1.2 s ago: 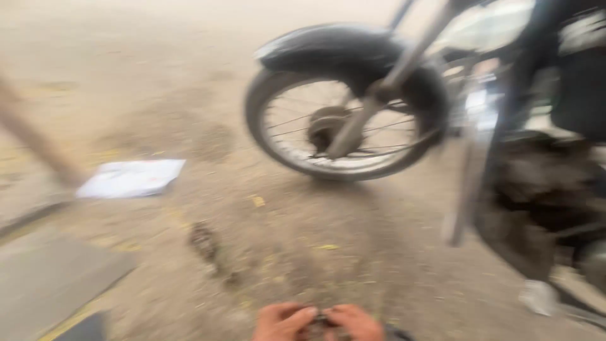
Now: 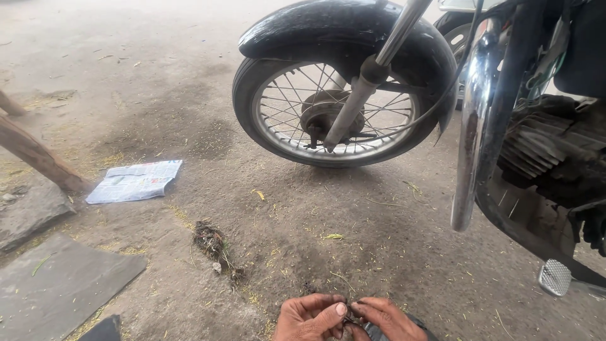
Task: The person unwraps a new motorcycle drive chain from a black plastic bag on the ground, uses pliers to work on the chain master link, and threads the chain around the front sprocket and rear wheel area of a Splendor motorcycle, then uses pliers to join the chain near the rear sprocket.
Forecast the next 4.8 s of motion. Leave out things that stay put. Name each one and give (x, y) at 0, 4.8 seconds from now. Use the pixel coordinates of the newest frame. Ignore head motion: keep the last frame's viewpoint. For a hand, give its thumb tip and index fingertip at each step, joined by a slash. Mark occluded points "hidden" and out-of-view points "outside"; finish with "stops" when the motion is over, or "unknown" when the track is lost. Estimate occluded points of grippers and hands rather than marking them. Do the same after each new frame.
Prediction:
motorcycle drive chain: (348, 320) outside
left hand: (340, 307)/(342, 304) (312, 290)/(309, 284)

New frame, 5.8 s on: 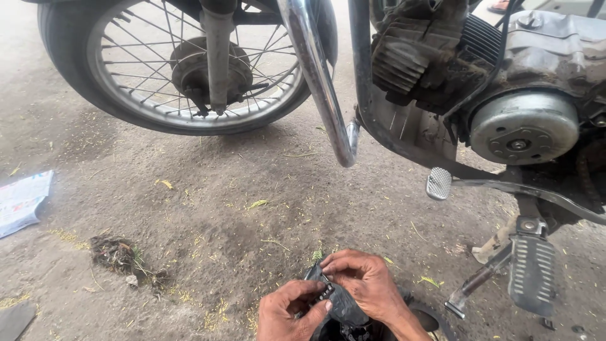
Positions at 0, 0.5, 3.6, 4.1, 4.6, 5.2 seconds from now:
motorcycle drive chain: (324, 296) (323, 300) hidden hidden (279, 310) outside
right hand: (330, 280)/(326, 273) (334, 283)/(333, 281) outside (343, 308)/(342, 305) (323, 321)/(321, 313) (345, 320)/(344, 314)

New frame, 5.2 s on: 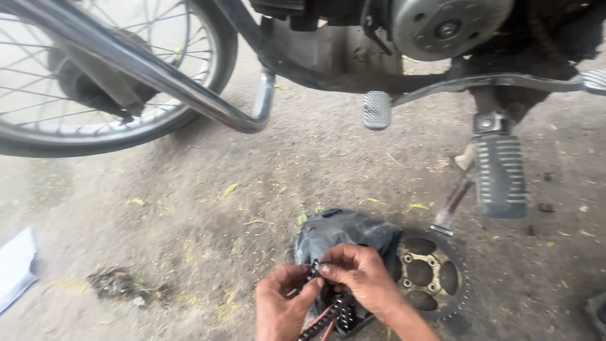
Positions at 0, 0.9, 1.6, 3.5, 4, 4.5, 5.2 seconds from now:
motorcycle drive chain: (327, 308) (327, 311) (328, 311) hidden hidden (343, 282) (338, 297)
small master link clip: hidden hidden hidden (534, 149) (545, 144) (544, 223) (336, 241)
right hand: (322, 268)/(321, 263) (323, 273)/(320, 266) (320, 274)/(308, 264) (527, 153)/(534, 144) (536, 151)/(544, 144) (542, 225)/(545, 222) (344, 244)/(342, 237)

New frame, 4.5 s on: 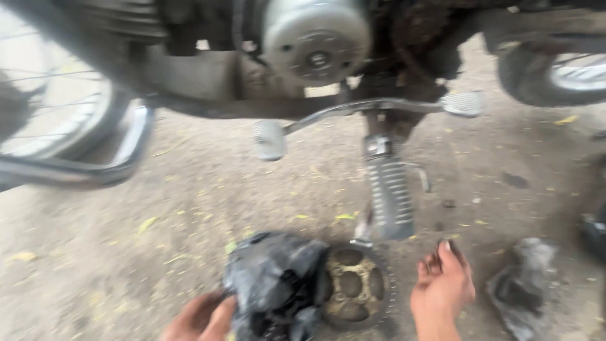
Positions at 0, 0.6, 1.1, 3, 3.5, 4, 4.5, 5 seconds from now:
motorcycle drive chain: (270, 327) outside outside outside stops
red-handled pliers: hidden hidden hidden hidden (296, 275) (283, 283) (285, 284) (277, 285)
small master link clip: (447, 245) (255, 289) (256, 290) hidden hidden hidden hidden hidden
left hand: (230, 297)/(220, 296) (242, 300)/(246, 298) (253, 302)/(251, 299) (214, 305)/(213, 305) (219, 303)/(217, 302) (218, 301)/(215, 300) (215, 301)/(211, 301) (212, 298)/(208, 303)
right hand: (445, 248)/(449, 244) (262, 292)/(261, 283) (265, 293)/(263, 285) unknown

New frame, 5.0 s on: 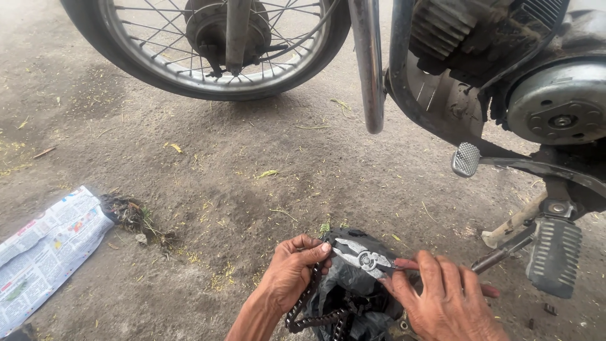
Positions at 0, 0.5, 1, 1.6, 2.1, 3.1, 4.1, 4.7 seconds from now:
motorcycle drive chain: (307, 313) (306, 311) (309, 314) (311, 316) (310, 317) (311, 320) (319, 317) (364, 292)
red-handled pliers: (383, 265) (378, 265) (382, 261) (382, 263) (382, 263) (383, 263) hidden outside
left hand: (327, 246)/(321, 248) (323, 244)/(317, 246) (325, 245)/(321, 246) (325, 245)/(319, 248) (327, 247)/(318, 252) (328, 247)/(319, 251) (332, 265)/(325, 250) (346, 243)/(334, 228)
right hand: (398, 294)/(398, 271) (401, 295)/(397, 271) (397, 291)/(403, 270) (410, 288)/(415, 270) (414, 281)/(421, 266) (404, 287)/(425, 270) unknown

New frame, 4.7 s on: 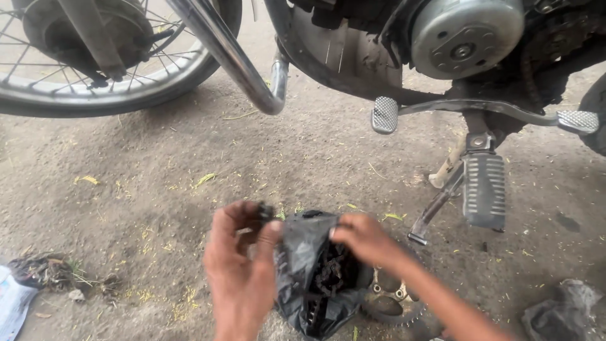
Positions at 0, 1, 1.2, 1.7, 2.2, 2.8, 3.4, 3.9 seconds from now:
motorcycle drive chain: (308, 275) (323, 261) stops
black plastic bag: (320, 270) (320, 257) (316, 259) (318, 259) (320, 258) (314, 263) (336, 261) (323, 258)
large toothed sprocket: (393, 296) (395, 268) (392, 274) (399, 275) (367, 305) (348, 287) (333, 264) (317, 250)
left hand: (281, 228)/(266, 216) (292, 247)/(278, 239) (290, 259)/(258, 247) unknown
right hand: (332, 239)/(337, 244) (369, 302)/(371, 283) (381, 311)/(381, 284) (402, 297)/(394, 285) (421, 339)/(408, 326) (388, 306)/(375, 300) (301, 277)/(316, 265) (318, 302)/(325, 291)

